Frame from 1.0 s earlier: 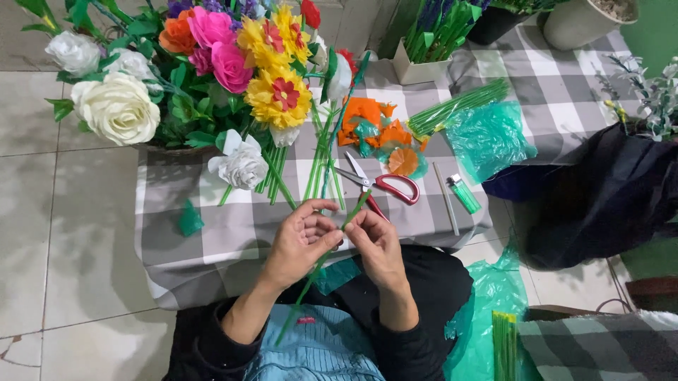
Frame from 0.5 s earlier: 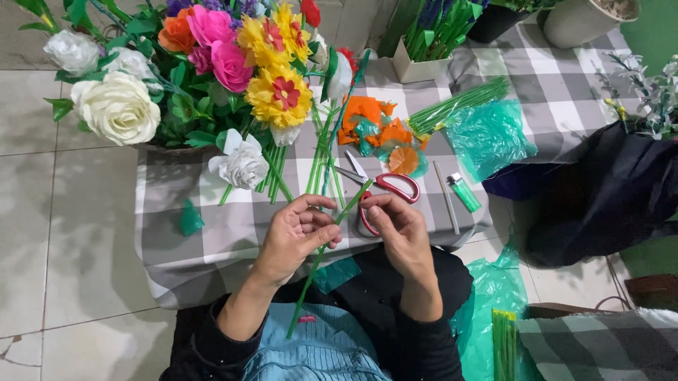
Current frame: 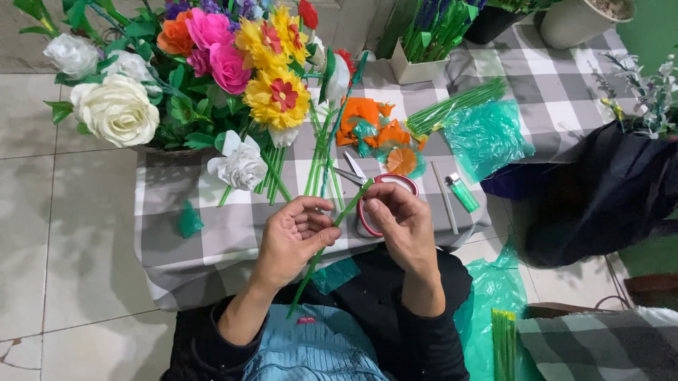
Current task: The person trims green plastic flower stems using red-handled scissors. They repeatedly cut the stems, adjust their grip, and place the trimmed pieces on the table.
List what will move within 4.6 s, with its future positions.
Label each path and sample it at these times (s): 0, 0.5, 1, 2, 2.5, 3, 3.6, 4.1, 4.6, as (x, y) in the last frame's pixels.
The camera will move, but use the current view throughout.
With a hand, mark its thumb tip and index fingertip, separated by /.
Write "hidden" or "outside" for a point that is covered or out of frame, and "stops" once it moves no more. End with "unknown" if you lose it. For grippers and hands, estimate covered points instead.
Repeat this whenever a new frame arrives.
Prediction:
long green plastic stem: (323, 247) (376, 208) (368, 174) (323, 125) (318, 118) (339, 114) (351, 122) (339, 123) (339, 123)
red-handled scissors: (367, 185) (367, 185) (367, 185) (367, 185) (372, 191) (374, 244) (357, 253) stops
left hand: (341, 233)/(330, 206) (343, 242)/(338, 228) (390, 241)/(399, 238) (349, 216)/(347, 206) (345, 217)/(342, 195) (347, 223)/(344, 195) (348, 228)/(345, 205) (349, 228)/(345, 211) (348, 227)/(344, 214)
right hand: (370, 198)/(363, 192) (422, 204)/(419, 200) (403, 243)/(410, 242) (380, 210)/(399, 185) (379, 220)/(395, 203) (364, 274)/(369, 251) (355, 286)/(354, 262) (354, 286)/(356, 268) (356, 284)/(360, 271)

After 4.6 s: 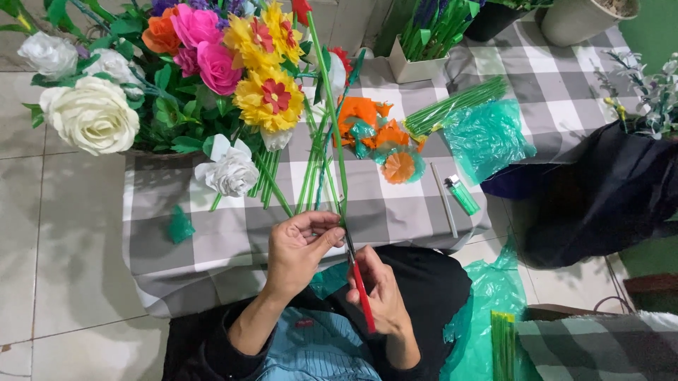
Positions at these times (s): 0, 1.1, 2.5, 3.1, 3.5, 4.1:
long green plastic stem: (335, 125) (320, 134) (304, 136) (301, 136) (296, 138) (286, 123)
red-handled scissors: (354, 262) (355, 271) (356, 266) (358, 265) (360, 264) (378, 259)
left hand: (344, 233)/(340, 219) (334, 202)/(336, 183) (342, 190)/(338, 194) (345, 192)/(345, 189) (346, 192)/(344, 189) (339, 183)/(339, 180)
right hand: (352, 294)/(357, 277) (355, 300)/(357, 287) (360, 295)/(359, 285) (365, 295)/(363, 286) (368, 294)/(361, 285) (368, 289)/(375, 268)

